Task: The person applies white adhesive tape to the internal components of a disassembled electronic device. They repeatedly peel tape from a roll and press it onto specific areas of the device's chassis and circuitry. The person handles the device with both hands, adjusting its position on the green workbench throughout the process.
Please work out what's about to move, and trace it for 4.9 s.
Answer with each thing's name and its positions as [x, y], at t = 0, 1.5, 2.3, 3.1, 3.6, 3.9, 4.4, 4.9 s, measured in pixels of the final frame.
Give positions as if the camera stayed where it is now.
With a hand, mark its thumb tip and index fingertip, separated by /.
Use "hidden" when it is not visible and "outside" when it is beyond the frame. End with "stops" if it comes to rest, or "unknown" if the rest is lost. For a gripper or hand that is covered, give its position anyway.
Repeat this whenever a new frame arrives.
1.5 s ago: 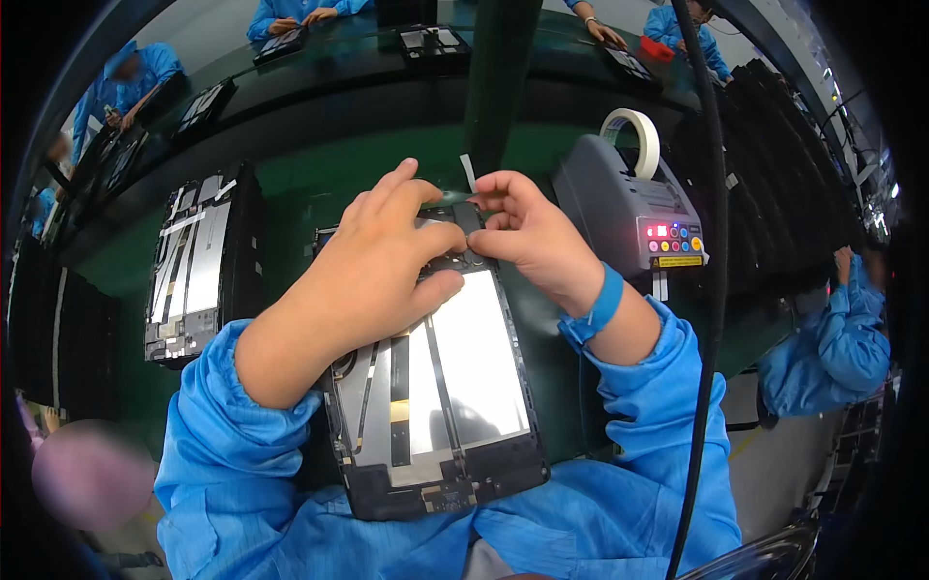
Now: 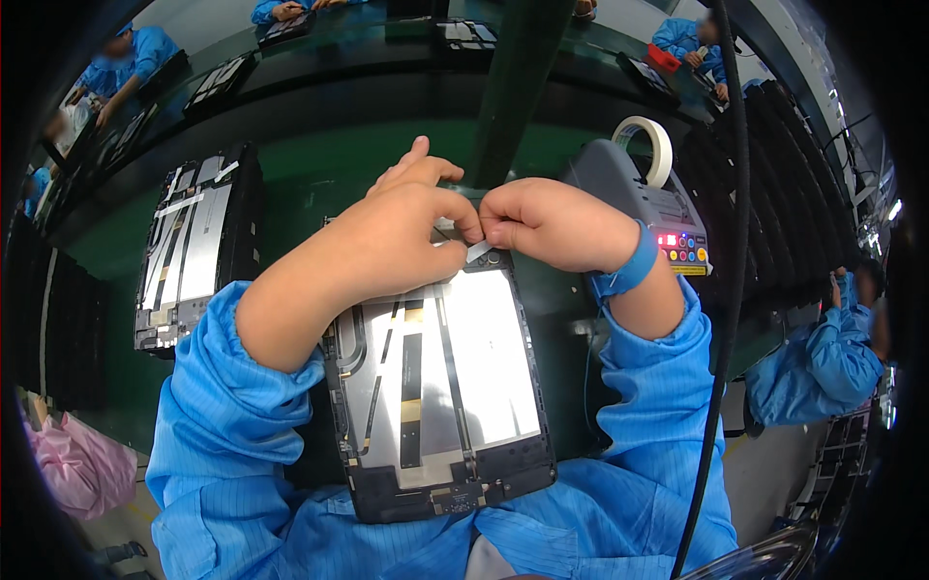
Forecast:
open tablet chassis: [433, 370] [441, 363] [289, 336] [181, 235] [164, 252] stops
white tape strip: [478, 251] [484, 240] [328, 185] [220, 158] stops
white tape strip: hidden hidden hidden hidden [655, 289] [658, 277] [411, 452] [355, 345]
white tape strip: hidden hidden hidden hidden [662, 291] [664, 278] [415, 453] [411, 323]
left hand: [445, 246]/[464, 237] [428, 282]/[468, 250] [217, 337]/[212, 270] [142, 244]/[155, 205] [113, 263]/[111, 211] [174, 368]/[171, 303] [412, 474]/[407, 451] [363, 387]/[359, 361]
right hand: [487, 238]/[488, 238] [494, 223]/[514, 225] [348, 461]/[379, 270] [522, 480]/[503, 406] [671, 311]/[667, 309] [663, 281]/[646, 292] [429, 467]/[435, 458] [414, 359]/[421, 346]

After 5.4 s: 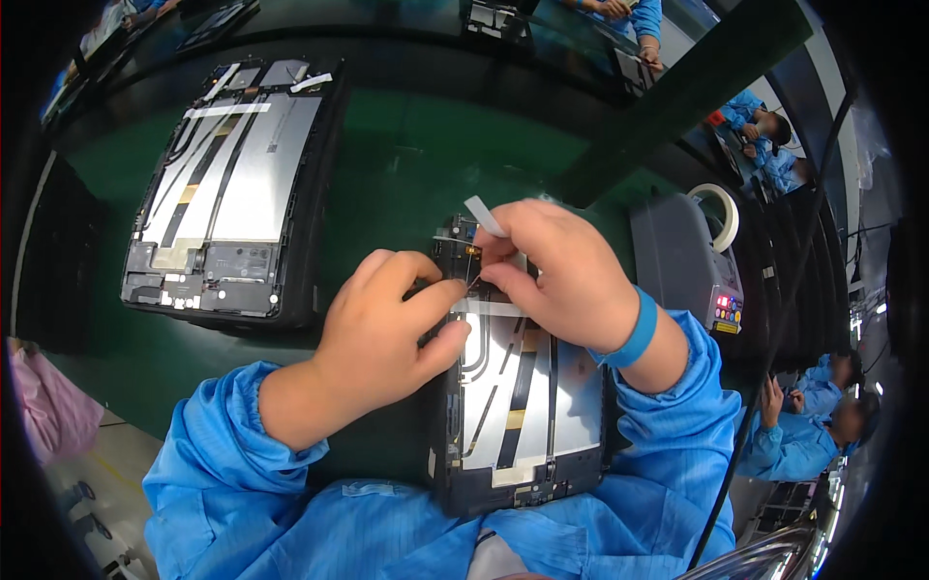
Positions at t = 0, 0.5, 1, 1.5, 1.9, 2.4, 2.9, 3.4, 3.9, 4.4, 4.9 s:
white tape strip: [453, 241] [445, 224] [466, 234] [473, 233] [474, 236] [473, 240] [497, 260] [478, 282] [493, 265] [491, 246] [486, 244]
white tape strip: [485, 216] [467, 195] [487, 203] [492, 204] [492, 206] [489, 209] [513, 215] [502, 224] [507, 217] [499, 218] [519, 215]
left hand: [452, 324]/[458, 286] [454, 328]/[457, 293] [453, 331]/[459, 293] [444, 330]/[466, 278] [442, 326]/[457, 286] [445, 327]/[454, 273] [447, 319]/[465, 276] [458, 319]/[467, 279] [459, 320]/[469, 278] stops
right hand: [492, 268]/[484, 241] [483, 255]/[476, 226] [498, 262]/[495, 236] [496, 270]/[494, 242] [500, 274]/[493, 247] [499, 272]/[497, 245] [519, 262]/[522, 255] [494, 272]/[501, 249] [497, 241]/[506, 256] [496, 235]/[512, 244] [521, 270]/[501, 236]

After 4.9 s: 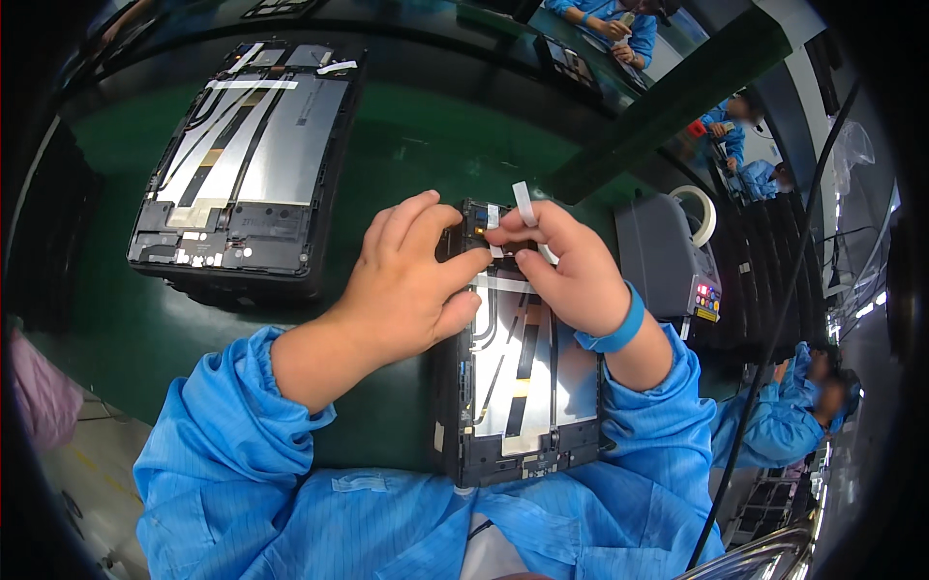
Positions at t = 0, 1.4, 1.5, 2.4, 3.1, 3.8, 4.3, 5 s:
open tablet chassis: [530, 348] [530, 348] [530, 348] [530, 348] [523, 349] [507, 349] stops
white tape strip: [524, 204] [541, 242] [557, 276] [636, 395] [603, 231] [586, 208] [582, 207] [559, 271]
left hand: [458, 298]/[480, 257] [453, 294]/[478, 257] [451, 294]/[476, 253] [590, 414]/[588, 395] [550, 311]/[574, 275] [534, 287]/[556, 261] [539, 331]/[570, 268] [536, 285]/[553, 257]
right hand: [522, 254]/[506, 223] [527, 300]/[522, 257] [549, 311]/[543, 292] [608, 387]/[610, 361] [586, 269]/[591, 242] [565, 254]/[566, 215] [557, 251]/[562, 215] [560, 260]/[568, 262]

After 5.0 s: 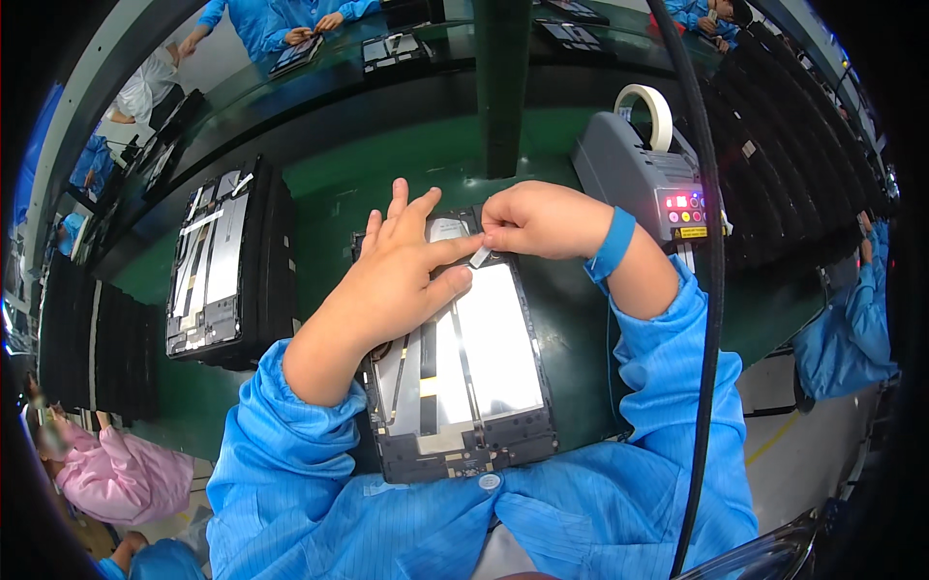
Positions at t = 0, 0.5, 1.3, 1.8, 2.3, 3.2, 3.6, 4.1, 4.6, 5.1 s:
open tablet chassis: [453, 348] [453, 348] [461, 338] [449, 348] [182, 255] [199, 260] stops
white tape strip: hidden hidden hidden [359, 259] [162, 175] [184, 195] stops
white tape strip: [480, 255] [481, 252] [495, 228] [489, 238] [235, 141] [231, 173] stops
white tape strip: [682, 258] [682, 258] [682, 258] [682, 258] [682, 258] [682, 258] [685, 246] [439, 394] [428, 374] [397, 238]
white tape strip: [690, 258] [690, 258] [690, 258] [690, 258] [690, 258] [690, 258] [692, 246] [443, 391] [484, 301] [417, 224]
left hand: [458, 279]/[475, 243] [461, 283]/[475, 245] [476, 236]/[465, 209] [444, 496]/[362, 360] [169, 362]/[140, 250] [297, 434]/[298, 406] [398, 455]/[413, 449] [429, 418]/[431, 381] [409, 391]/[409, 377] [380, 316]/[373, 289]
right hand: [485, 242]/[502, 240] [488, 240]/[500, 238] [496, 220]/[522, 225] [546, 391]/[549, 314] [231, 258]/[265, 212] [715, 282]/[715, 278] [687, 248]/[673, 262] [441, 426]/[445, 417] [438, 379]/[442, 347] [420, 289]/[403, 252]

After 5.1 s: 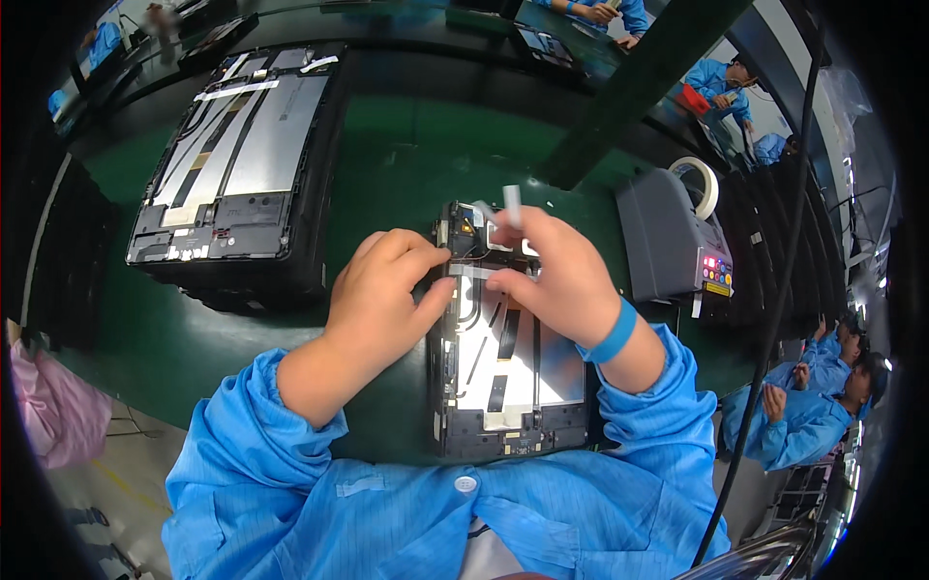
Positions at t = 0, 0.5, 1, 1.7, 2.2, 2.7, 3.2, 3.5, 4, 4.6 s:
white tape strip: [485, 210] [450, 198] [477, 202] [470, 222] [451, 229] [461, 189] [457, 190] [471, 181] [475, 197] [440, 239]
white tape strip: [512, 204] [467, 181] [490, 184] [476, 214] [467, 209] [483, 180] [472, 178] [488, 168] [496, 183] [447, 223]
left hand: [439, 286]/[443, 255] [445, 288]/[454, 265] [444, 288]/[464, 250] stops
right hand: [499, 270]/[498, 228] [473, 234]/[470, 202] [482, 238]/[490, 212] [486, 241]/[469, 222] [489, 239]/[462, 217] [490, 234]/[468, 196] [482, 219]/[474, 197] [495, 215]/[488, 192] [490, 236]/[483, 209] [476, 249]/[455, 232]

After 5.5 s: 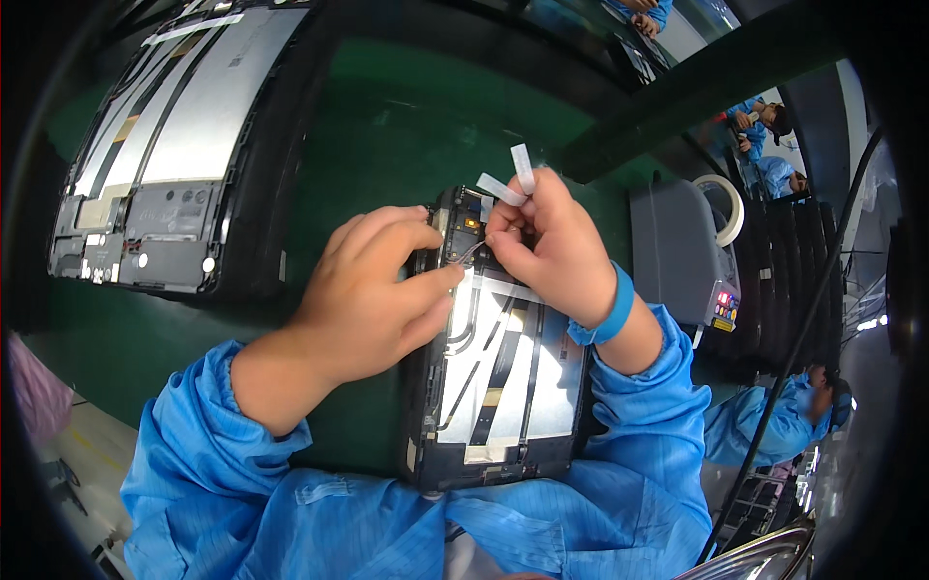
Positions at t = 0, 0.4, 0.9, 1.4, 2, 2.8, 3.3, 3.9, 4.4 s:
white tape strip: [499, 190] [487, 199] [493, 207] [500, 216] [497, 210] [492, 212] [491, 210] [489, 209] [476, 222]
white tape strip: [523, 168] [513, 181] [516, 184] [512, 186] [519, 187] [513, 189] [511, 188] [510, 187] [493, 208]
left hand: [428, 303]/[450, 274] [416, 300]/[456, 269] [422, 305]/[450, 270] [412, 297]/[455, 261] [425, 298]/[444, 244] [420, 300]/[441, 272] [423, 304]/[452, 265] [426, 299]/[452, 256] [420, 294]/[466, 257]
right hand: [493, 239]/[504, 202] [492, 242]/[503, 205] [500, 242]/[515, 213] [501, 246]/[514, 216] [505, 252]/[514, 218] [506, 247]/[512, 219] [504, 247]/[509, 217] [505, 247]/[512, 219] [513, 245]/[505, 218]

